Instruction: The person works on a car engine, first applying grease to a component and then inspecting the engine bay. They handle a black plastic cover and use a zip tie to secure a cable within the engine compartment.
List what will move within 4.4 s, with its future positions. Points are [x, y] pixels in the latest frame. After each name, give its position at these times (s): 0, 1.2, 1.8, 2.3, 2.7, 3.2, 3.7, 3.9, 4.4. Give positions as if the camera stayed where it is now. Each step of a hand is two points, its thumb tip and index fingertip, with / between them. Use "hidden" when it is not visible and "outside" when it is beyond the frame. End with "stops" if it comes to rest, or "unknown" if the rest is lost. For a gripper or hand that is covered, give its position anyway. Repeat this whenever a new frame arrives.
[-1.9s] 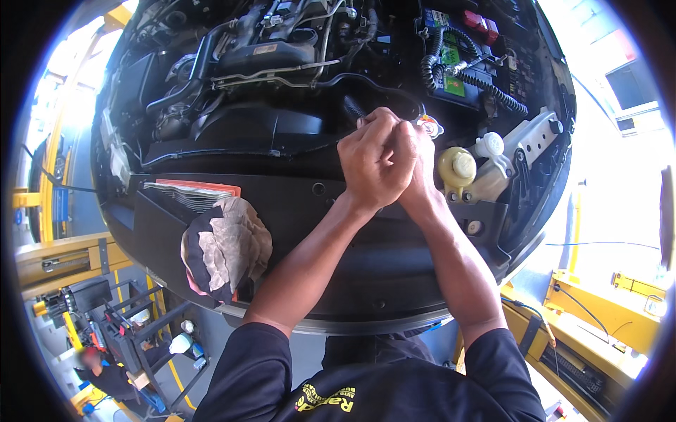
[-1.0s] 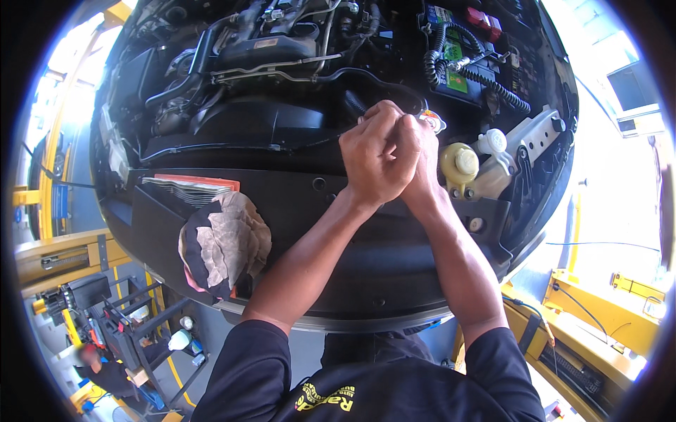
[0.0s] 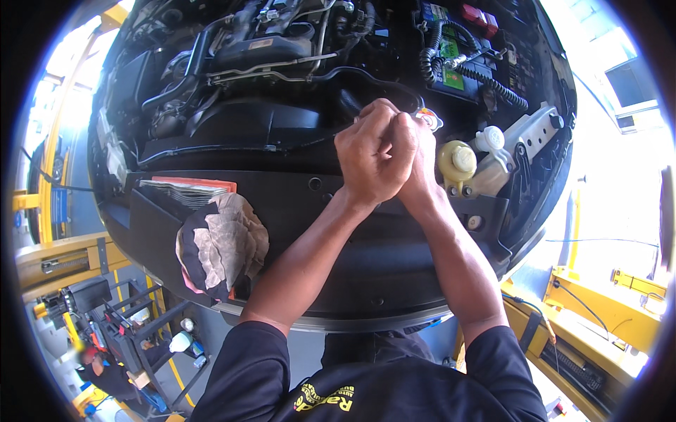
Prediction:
left hand: [407, 115]/[392, 139] [405, 115]/[396, 136] [405, 116]/[394, 137] [406, 117]/[399, 134] [406, 116]/[398, 136] [387, 129]/[387, 138] [349, 111]/[361, 98] [350, 114]/[360, 101] [367, 98]/[371, 103]
right hand: [366, 135]/[376, 132] [368, 142]/[378, 138] [367, 139]/[377, 131] [367, 142]/[377, 138] [368, 140]/[373, 132] [369, 121]/[368, 102] [385, 116]/[400, 114] [383, 117]/[393, 114] [389, 111]/[399, 108]

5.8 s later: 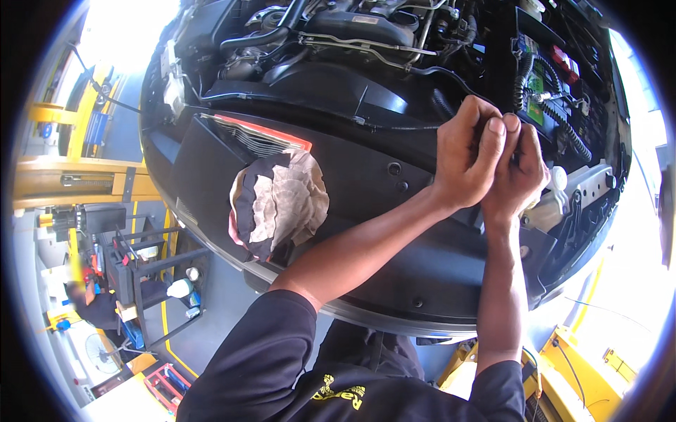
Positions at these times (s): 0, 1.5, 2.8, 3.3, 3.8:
smartphone with light-colored case: hidden hidden outside outside [432, 351]
left hand: [496, 118]/[497, 125] [508, 289]/[519, 278] outside [386, 413]/[393, 409] [374, 382]/[416, 332]
right hand: [506, 119]/[506, 140] outside outside outside [387, 358]/[461, 338]

